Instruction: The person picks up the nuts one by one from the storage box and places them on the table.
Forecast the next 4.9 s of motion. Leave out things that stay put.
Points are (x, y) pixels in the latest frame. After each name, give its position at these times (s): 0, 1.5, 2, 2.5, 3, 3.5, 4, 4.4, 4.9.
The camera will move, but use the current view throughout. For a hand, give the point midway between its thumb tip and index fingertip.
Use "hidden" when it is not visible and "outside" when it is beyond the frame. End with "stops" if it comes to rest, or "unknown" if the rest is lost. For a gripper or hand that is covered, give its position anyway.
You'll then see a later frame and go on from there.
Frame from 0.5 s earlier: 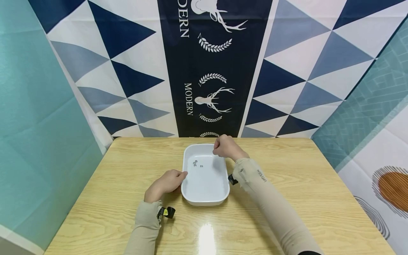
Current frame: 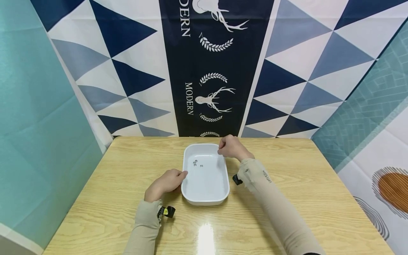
small silver hex nut: (218, 154) (237, 156) (244, 158) (253, 162) (260, 165) (260, 168) (259, 169) stops
right hand: (227, 152) (246, 156) (254, 159) (262, 161) (270, 164) (269, 167) (267, 167) stops

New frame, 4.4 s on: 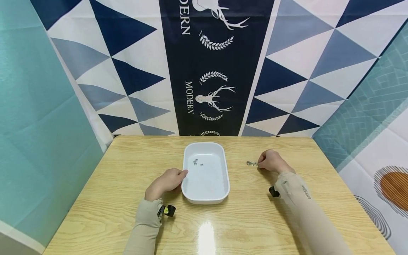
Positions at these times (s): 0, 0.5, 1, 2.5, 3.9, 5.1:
right hand: (265, 166) (265, 166) (265, 166) (254, 154) (227, 145) (208, 156)

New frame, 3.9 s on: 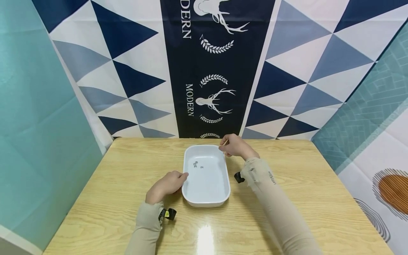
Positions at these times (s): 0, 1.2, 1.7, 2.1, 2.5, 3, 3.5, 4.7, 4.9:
right hand: (227, 147) (208, 158) (205, 161) (205, 164) (207, 166) (208, 169) stops

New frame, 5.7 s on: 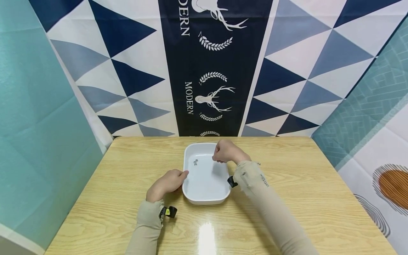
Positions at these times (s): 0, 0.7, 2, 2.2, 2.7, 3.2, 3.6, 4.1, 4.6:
small silver hex nut: (213, 159) (225, 156) (243, 161) (244, 163) (248, 165) (254, 167) (255, 167) (261, 167) (264, 166)
right hand: (222, 159) (234, 155) (254, 161) (254, 163) (257, 165) (262, 167) (264, 167) (269, 166) (273, 166)

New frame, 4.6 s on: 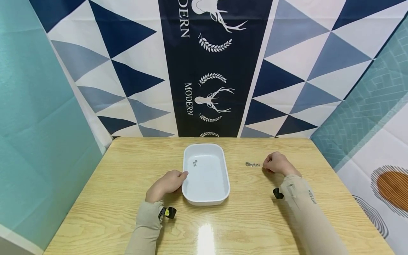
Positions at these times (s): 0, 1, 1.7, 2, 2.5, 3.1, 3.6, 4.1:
right hand: (272, 167) (268, 165) (267, 163) (264, 163) (257, 162) (250, 162) (242, 161) (237, 155)

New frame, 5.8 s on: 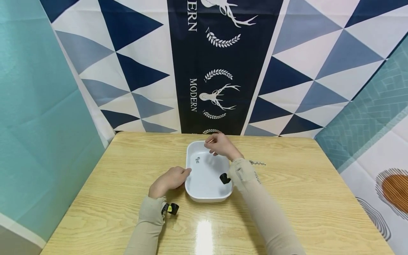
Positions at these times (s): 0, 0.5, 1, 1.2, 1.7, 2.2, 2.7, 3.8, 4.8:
small silver hex nut: (198, 161) (198, 161) (198, 161) (198, 161) (197, 164) (197, 164) (198, 163) (198, 163) (214, 157)
right hand: (211, 144) (205, 149) (204, 157) (205, 158) (203, 163) (204, 163) (204, 163) (208, 163) (222, 156)

